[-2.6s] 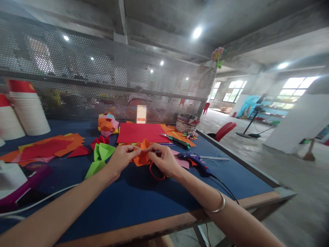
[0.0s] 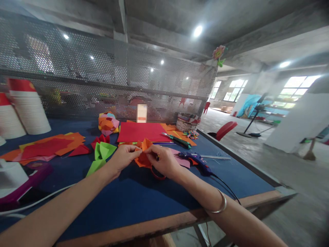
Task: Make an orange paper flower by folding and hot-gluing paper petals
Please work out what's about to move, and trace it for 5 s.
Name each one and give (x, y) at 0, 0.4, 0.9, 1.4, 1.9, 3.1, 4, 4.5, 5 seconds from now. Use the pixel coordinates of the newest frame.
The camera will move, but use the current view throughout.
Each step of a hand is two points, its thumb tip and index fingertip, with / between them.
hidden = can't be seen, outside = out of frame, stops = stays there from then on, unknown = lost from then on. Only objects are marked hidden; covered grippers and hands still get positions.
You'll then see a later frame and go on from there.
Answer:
left hand: (145, 152)/(144, 156) (147, 155)/(145, 157) (142, 153)/(144, 156) (141, 156)/(143, 158) (138, 149)/(138, 149) (147, 152)/(145, 154) (146, 154)/(146, 156) (144, 154)/(144, 157) (142, 156)/(143, 159)

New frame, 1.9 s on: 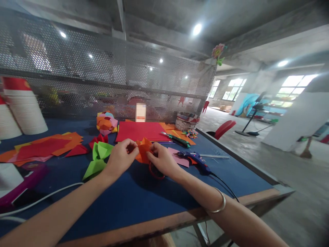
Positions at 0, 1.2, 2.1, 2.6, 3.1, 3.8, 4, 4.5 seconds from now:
left hand: (137, 148)/(136, 149) (145, 152)/(144, 154) (144, 154)/(145, 156) (142, 154)/(143, 157) (141, 155)/(142, 158) (140, 153)/(142, 155) (140, 151)/(141, 151) (140, 152)/(142, 155)
right hand: (147, 153)/(148, 153) (146, 153)/(145, 151) (147, 152)/(148, 157) (147, 155)/(147, 159) (147, 158)/(146, 160) (148, 152)/(146, 157) stops

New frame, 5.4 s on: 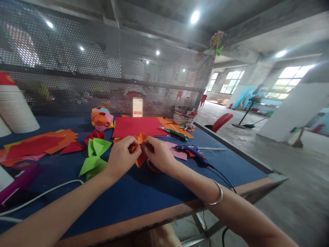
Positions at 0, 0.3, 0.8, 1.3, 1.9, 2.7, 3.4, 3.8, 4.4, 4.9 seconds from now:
orange folded paper flower: (141, 149) (138, 142) (141, 146) stops
left hand: (137, 146)/(137, 149) (130, 140)/(130, 139) (139, 148)/(139, 143) (138, 145)/(140, 146) (139, 149)/(141, 150) (136, 146)/(137, 148) (141, 146)/(141, 143) (140, 145)/(141, 145) (139, 148)/(142, 150) (140, 147)/(141, 148)
right hand: (143, 146)/(143, 150) (138, 151)/(144, 157) (148, 147)/(145, 147) (144, 144)/(141, 148) (145, 150)/(144, 151) (144, 147)/(143, 148) (149, 149)/(144, 148) (147, 148)/(141, 148) (143, 149)/(145, 154) (147, 150)/(143, 150)

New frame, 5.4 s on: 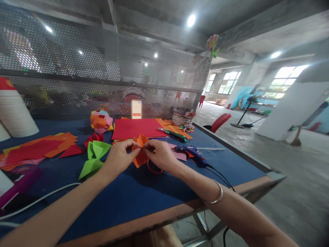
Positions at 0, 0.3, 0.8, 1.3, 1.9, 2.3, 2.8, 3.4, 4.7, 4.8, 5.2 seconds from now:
blue hot glue gun: (192, 152) (192, 152) (192, 152) (192, 152) (192, 152) (191, 151) (190, 150) (191, 151) (189, 139) (185, 137) (165, 127)
left hand: (140, 148)/(141, 148) (138, 150)/(139, 152) (138, 153)/(140, 155) (140, 149)/(140, 148) (141, 151)/(143, 150) (143, 150)/(143, 148) (141, 149)/(142, 148) (143, 150)/(142, 149) (140, 149)/(141, 150) (140, 149)/(140, 149) (136, 147)/(135, 150)
right hand: (146, 150)/(142, 152) (145, 150)/(142, 152) (145, 151)/(143, 156) (143, 149)/(142, 144) (146, 145)/(145, 150) (168, 139)/(168, 146) (188, 154)/(202, 159) (196, 159)/(199, 161) (187, 150)/(186, 142) (183, 147)/(182, 141) (160, 134)/(161, 142)

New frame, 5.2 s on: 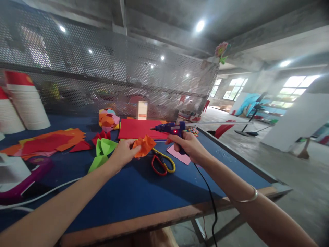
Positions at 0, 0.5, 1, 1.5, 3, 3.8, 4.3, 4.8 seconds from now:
orange folded paper flower: (144, 147) (141, 147) (141, 148) (141, 148) (151, 154) (149, 155) stops
blue hot glue gun: (174, 130) (164, 142) (163, 144) (163, 144) (168, 139) (166, 140) stops
left hand: (143, 147)/(142, 150) (139, 145)/(140, 145) (140, 145)/(140, 146) (140, 145)/(141, 146) (159, 155)/(156, 155) (158, 159)/(155, 157) (155, 160)/(153, 162) (156, 159)/(154, 159)
right hand: (168, 136)/(167, 143) (158, 148)/(156, 149) (157, 149)/(156, 149) (157, 150)/(157, 151) (157, 149)/(161, 149) (153, 152)/(157, 150) (153, 155)/(156, 154) (153, 152)/(157, 154)

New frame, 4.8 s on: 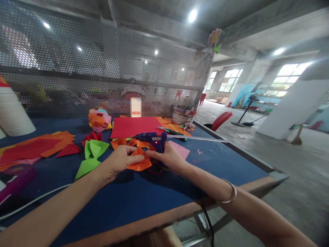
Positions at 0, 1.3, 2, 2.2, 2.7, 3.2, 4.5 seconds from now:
orange folded paper flower: (139, 157) (140, 151) (141, 149) (142, 150) (140, 151) (143, 154) (143, 153)
left hand: (149, 159)/(146, 159) (149, 154)/(146, 154) (144, 150)/(143, 150) (146, 153)/(143, 151) (139, 148)/(138, 151) (147, 157)/(146, 151) (144, 157)/(148, 152)
right hand: (145, 151)/(150, 153) (145, 151)/(149, 147) (144, 153)/(149, 142) (146, 152)/(150, 142) (144, 155)/(148, 145) (148, 155)/(149, 147) (147, 156)/(150, 152)

